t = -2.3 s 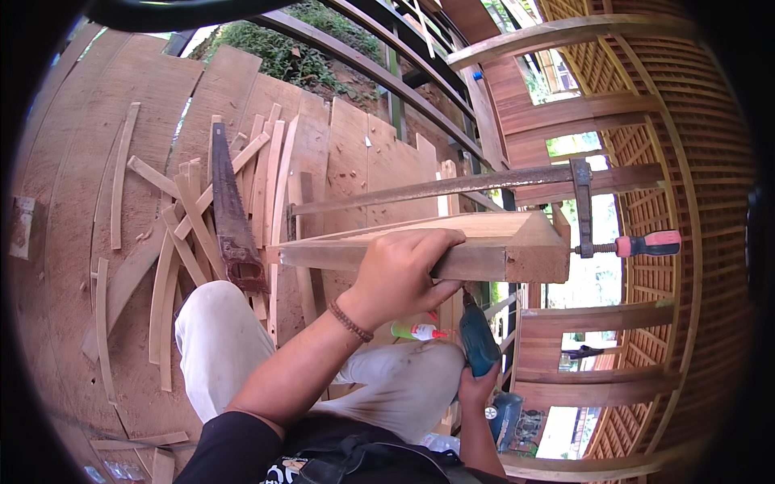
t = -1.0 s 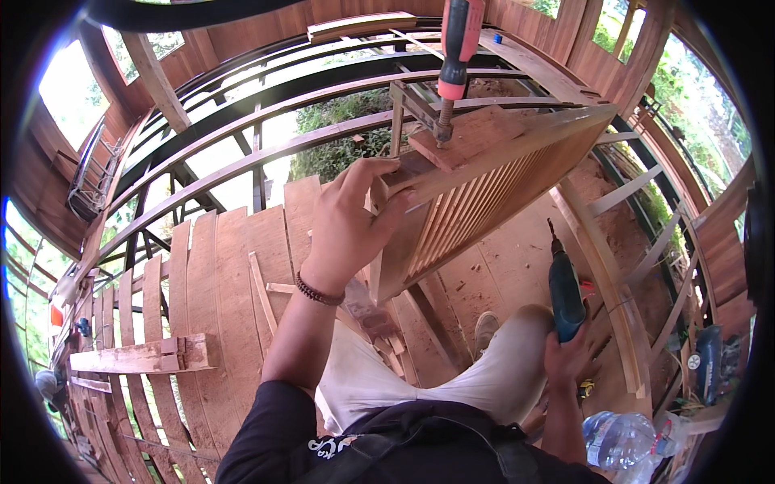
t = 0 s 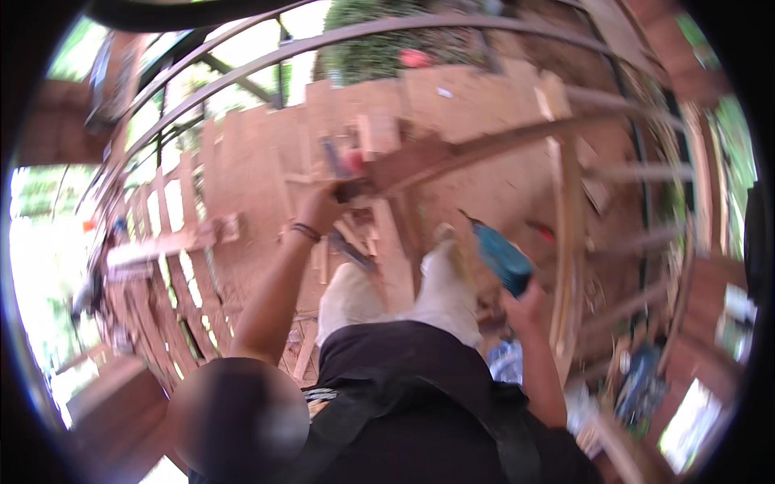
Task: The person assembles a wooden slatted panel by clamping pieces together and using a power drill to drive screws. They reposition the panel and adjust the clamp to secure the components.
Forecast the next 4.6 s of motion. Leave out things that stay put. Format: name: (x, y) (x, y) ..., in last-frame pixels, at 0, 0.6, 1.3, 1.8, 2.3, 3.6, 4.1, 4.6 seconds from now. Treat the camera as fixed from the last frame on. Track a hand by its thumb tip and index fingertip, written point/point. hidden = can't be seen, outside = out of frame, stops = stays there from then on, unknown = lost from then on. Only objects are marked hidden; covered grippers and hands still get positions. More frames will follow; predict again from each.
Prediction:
teal power drill: (503, 258) (520, 358) (479, 341) (360, 335) (295, 281) (293, 252) (281, 223) (299, 222)
wooden slatted panel: (484, 149) (505, 149) (497, 149) (500, 151) (477, 155) (470, 152) (458, 145) (458, 145)
metal bar clamp with red and black handle: (352, 165) (339, 168) (363, 187) (397, 201) (412, 219) (412, 218) (408, 208) (411, 213)
small reddish wooden block: (409, 163) (397, 169) (410, 175) (429, 181) (437, 193) (436, 193) (429, 183) (433, 187)
left hand: (349, 205)/(344, 184) (343, 211)/(340, 192) (353, 217)/(349, 197) (368, 225)/(365, 207) (378, 244)/(374, 218) (373, 240)/(368, 220) (363, 227)/(364, 216) (374, 233)/(366, 217)
right hand: (504, 291)/(521, 260) (473, 366)/(504, 328) (474, 357)/(504, 313) (458, 359)/(481, 296) (425, 342)/(455, 278) (408, 333)/(435, 264) (402, 317)/(421, 236) (395, 316)/(422, 236)

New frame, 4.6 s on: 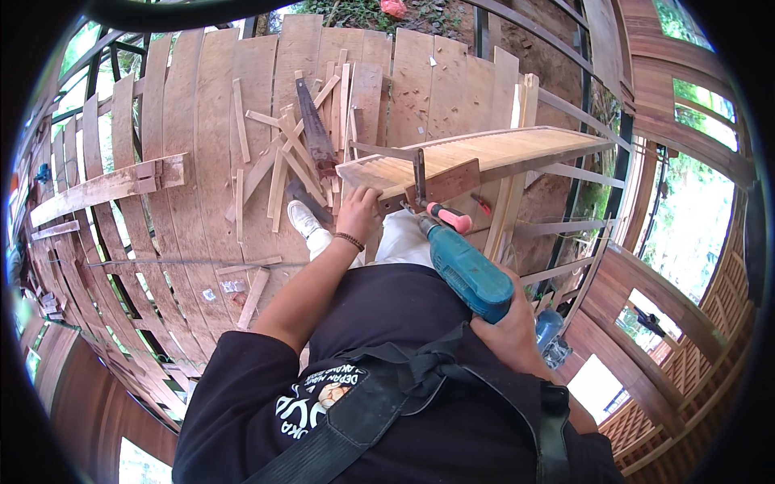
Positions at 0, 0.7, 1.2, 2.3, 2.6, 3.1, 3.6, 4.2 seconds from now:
teal power drill: (467, 271) (473, 267) (505, 309) (437, 167) (426, 171) (420, 177) stops
wooden slatted panel: (482, 156) (487, 151) (504, 164) (452, 175) (436, 210) (439, 207) (425, 204) (423, 209)
metal bar clamp with red and black handle: (424, 200) (420, 193) (414, 187) (398, 141) (423, 181) (425, 174) (432, 171) (428, 194)
small reddish wooden block: (449, 183) (447, 177) (447, 174) (435, 155) (439, 191) (445, 184) (451, 185) (439, 187)
left hand: (382, 209)/(378, 194) (377, 207)/(376, 190) (395, 203)/(402, 171) (384, 181)/(390, 153) (408, 205)/(408, 176) (416, 195)/(407, 164) (428, 192)/(395, 161) (421, 201)/(402, 169)
right hand: (476, 316)/(496, 262) (479, 313)/(498, 259) (487, 336)/(516, 308) (433, 167)/(433, 156) (421, 176)/(423, 164) (416, 175)/(422, 164) (479, 199)/(472, 169) (453, 218)/(457, 208)

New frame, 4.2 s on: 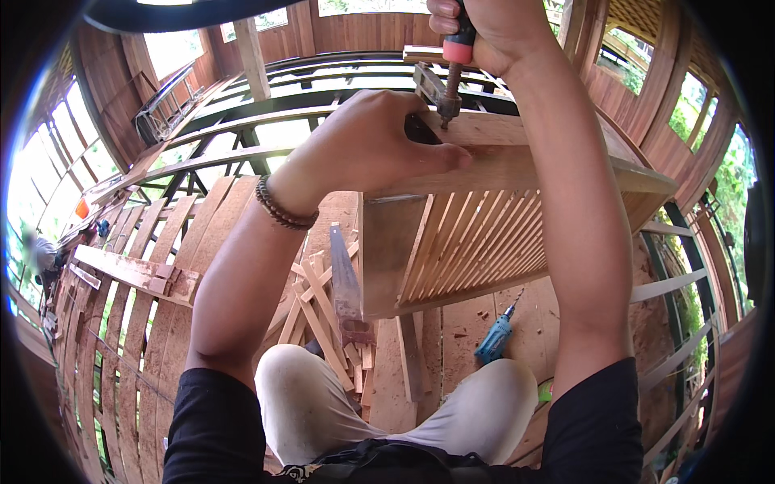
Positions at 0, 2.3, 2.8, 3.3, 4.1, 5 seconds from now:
wooden slatted panel: (490, 236) (409, 282) (444, 247) (468, 241) (479, 237) (567, 231)
metal bar clamp with red and black handle: (448, 82) hidden hidden hidden (448, 89) (438, 113)
small reddish wooden block: (487, 129) hidden hidden hidden (480, 130) (538, 146)
left hand: (465, 165)/(417, 141) (434, 139)/(400, 131) (497, 161)/(451, 142) (470, 165)/(417, 150) (460, 163)/(420, 127) (443, 165)/(415, 126)

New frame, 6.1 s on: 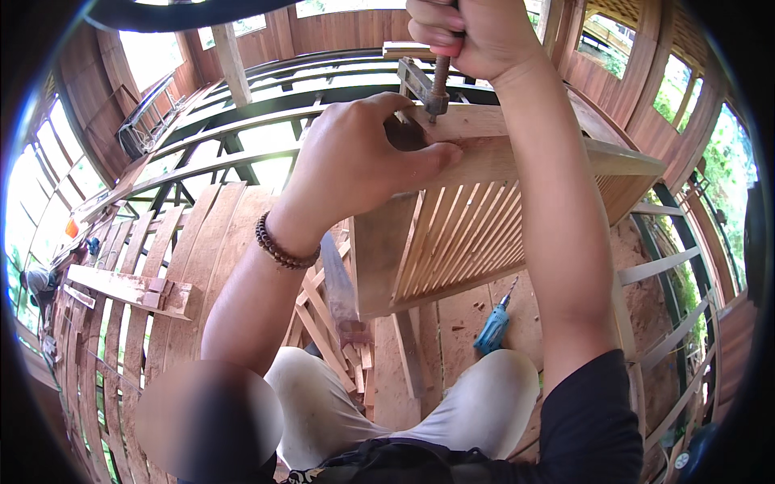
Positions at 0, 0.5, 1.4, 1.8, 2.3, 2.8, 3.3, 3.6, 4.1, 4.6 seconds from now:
wooden slatted panel: (478, 230) (506, 230) (484, 235) (481, 234) (478, 232) (477, 232) (478, 232) (478, 230) (472, 230) (472, 228)
small reddish wooden block: (466, 122) (454, 127) (473, 127) (465, 125) (463, 124) (461, 124) (462, 124) (446, 128) stops
left hand: (445, 158)/(412, 130) (439, 154)/(408, 116) (454, 163)/(419, 126) (451, 161)/(410, 129) (454, 161)/(413, 132) (450, 161)/(410, 132) (454, 162)/(413, 132) (444, 159)/(405, 113) (451, 159)/(403, 125) (456, 164)/(406, 127)
right hand: outside outside outside outside outside outside outside outside/(423, 15) outside/(423, 5) outside/(425, 1)

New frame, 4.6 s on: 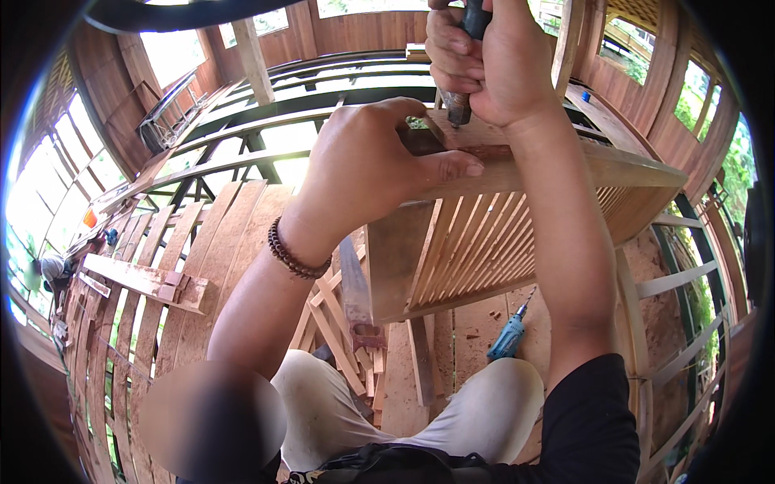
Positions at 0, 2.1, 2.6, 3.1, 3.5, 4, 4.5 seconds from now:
wooden slatted panel: (490, 240) (462, 246) (457, 250) (472, 244) (492, 240) (503, 241) (501, 244)
small reddish wooden block: (472, 133) hidden hidden (489, 132) (497, 126) stops
left hand: (477, 173)/(426, 130) (486, 131)/(443, 125) (484, 128)/(441, 127) (474, 124)/(453, 113) (470, 155)/(425, 133) (469, 158)/(422, 134) (473, 164)/(433, 135)

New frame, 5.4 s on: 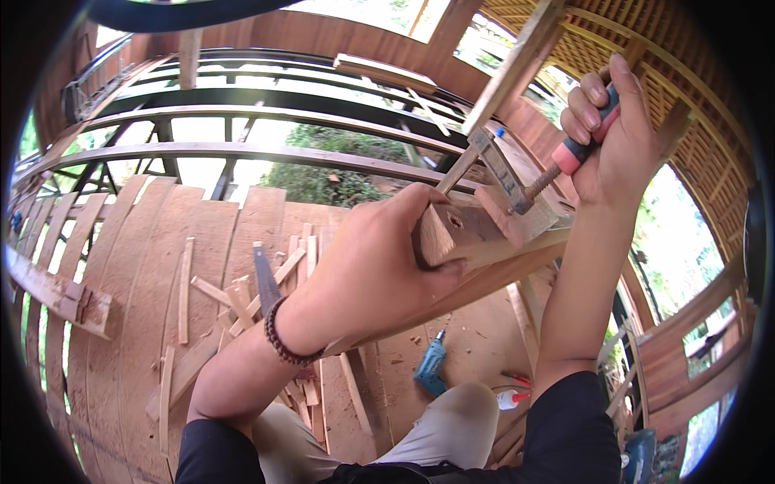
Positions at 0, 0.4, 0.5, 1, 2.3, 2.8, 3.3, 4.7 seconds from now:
wooden slatted panel: (484, 269) (467, 262) (473, 264) (478, 267) (459, 290) (457, 292) (457, 292) (472, 289)
metal bar clamp with red and black handle: (523, 191) (533, 201) (538, 206) (513, 171) (506, 164) (505, 169) (507, 172) (517, 180)
small reddish wooden block: (515, 218) (507, 228) (510, 232) (497, 202) (476, 197) (477, 195) (478, 199) (503, 202)
left hand: (451, 270)/(438, 206) (460, 296)/(466, 215) (461, 299)/(471, 219) (441, 249)/(455, 167) (467, 231)/(444, 196) (469, 231)/(443, 202) (460, 224)/(451, 208) (450, 248)/(447, 177)
right hand: (622, 63)/(606, 74) (668, 111)/(617, 73) (665, 134)/(594, 80) (566, 145)/(520, 131) (529, 122)/(498, 134) (534, 123)/(500, 136) (538, 126)/(506, 141) (605, 70)/(584, 68)

